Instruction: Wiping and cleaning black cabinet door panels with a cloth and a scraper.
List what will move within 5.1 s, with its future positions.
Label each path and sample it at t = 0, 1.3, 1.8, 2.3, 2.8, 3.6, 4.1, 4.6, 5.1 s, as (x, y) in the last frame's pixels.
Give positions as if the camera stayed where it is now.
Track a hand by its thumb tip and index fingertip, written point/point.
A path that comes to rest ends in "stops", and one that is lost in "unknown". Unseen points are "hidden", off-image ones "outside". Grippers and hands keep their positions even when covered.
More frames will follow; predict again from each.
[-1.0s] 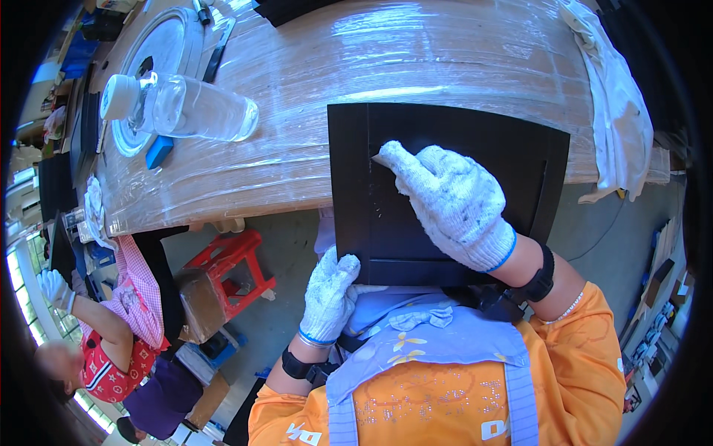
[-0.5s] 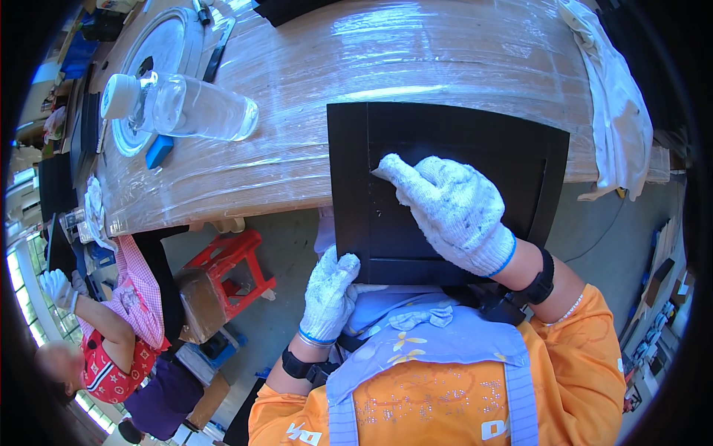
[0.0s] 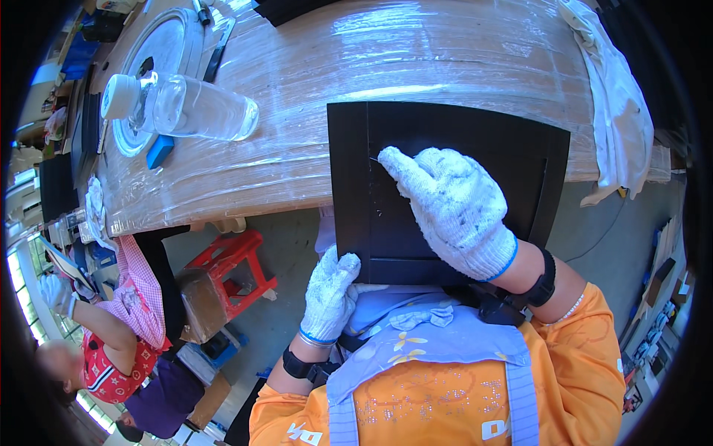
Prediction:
small metal scraper blade: (377, 161) (382, 163) (381, 165) (380, 165) (380, 162) (381, 186) stops
right hand: (418, 193)/(392, 156) (414, 186)/(387, 146) (412, 185)/(386, 147) (413, 187)/(385, 150) (412, 183)/(385, 146) (414, 197)/(391, 170) stops

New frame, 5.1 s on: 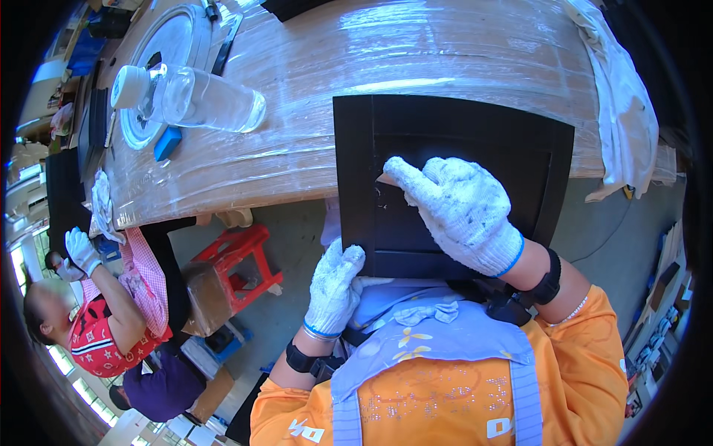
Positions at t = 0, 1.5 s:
small metal scraper blade: (385, 178) (387, 151)
right hand: (419, 197)/(395, 168) (420, 174)/(393, 143)

